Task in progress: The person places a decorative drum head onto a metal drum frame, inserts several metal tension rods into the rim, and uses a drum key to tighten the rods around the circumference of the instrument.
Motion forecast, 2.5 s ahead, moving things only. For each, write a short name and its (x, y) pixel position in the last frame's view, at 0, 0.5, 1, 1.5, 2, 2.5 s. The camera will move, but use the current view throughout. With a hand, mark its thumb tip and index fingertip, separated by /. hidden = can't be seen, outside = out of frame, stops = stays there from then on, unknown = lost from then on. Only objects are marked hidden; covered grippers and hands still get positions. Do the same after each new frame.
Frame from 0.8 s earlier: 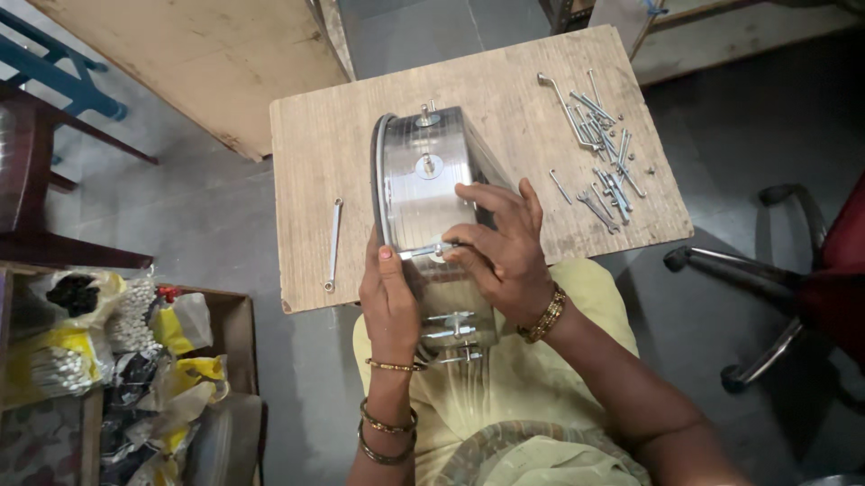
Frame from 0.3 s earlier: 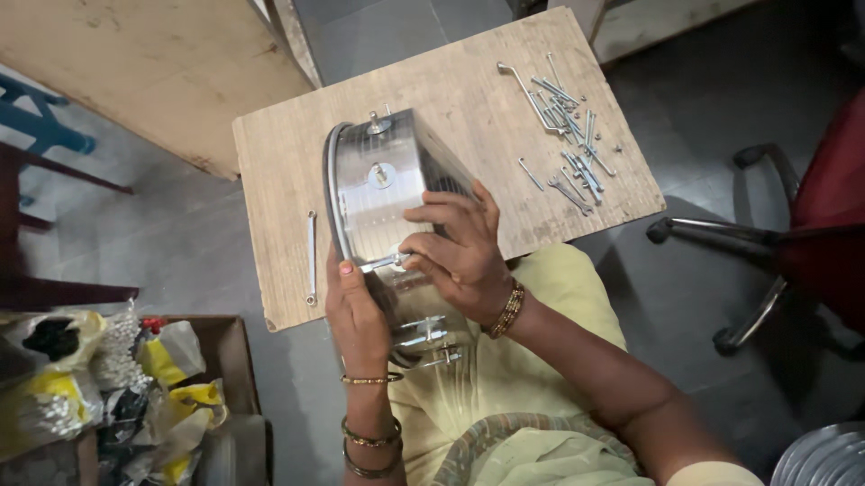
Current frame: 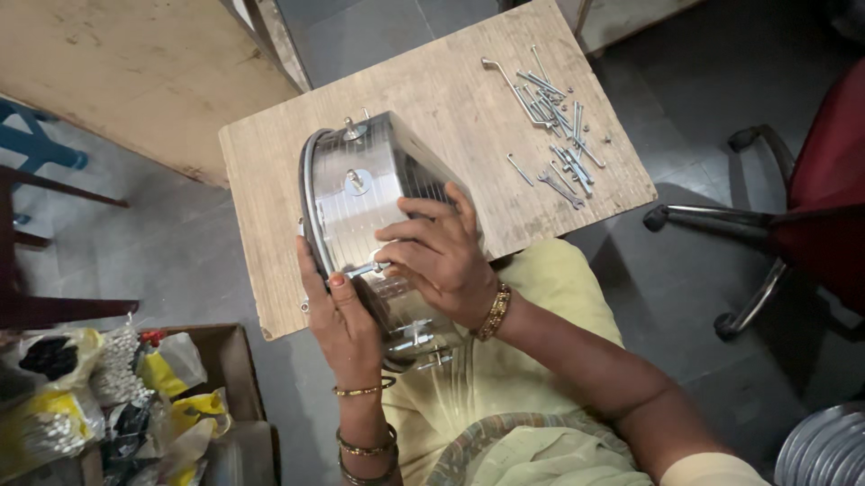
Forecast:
steel drum with conical shell: (378, 232) (388, 232) (395, 230) (394, 226) (387, 244) (375, 262)
small metal fastener: hidden hidden hidden hidden (561, 103) (339, 182)
left hand: (332, 275)/(296, 239) (335, 270)/(304, 237) (332, 273)/(303, 239) (332, 273)/(303, 236) (331, 284)/(296, 248) (332, 304)/(295, 269)
right hand: (390, 267)/(382, 258) (397, 267)/(393, 249) (584, 190)/(588, 178) (570, 169)/(577, 163) (562, 116)/(561, 92) (343, 194)/(321, 167)

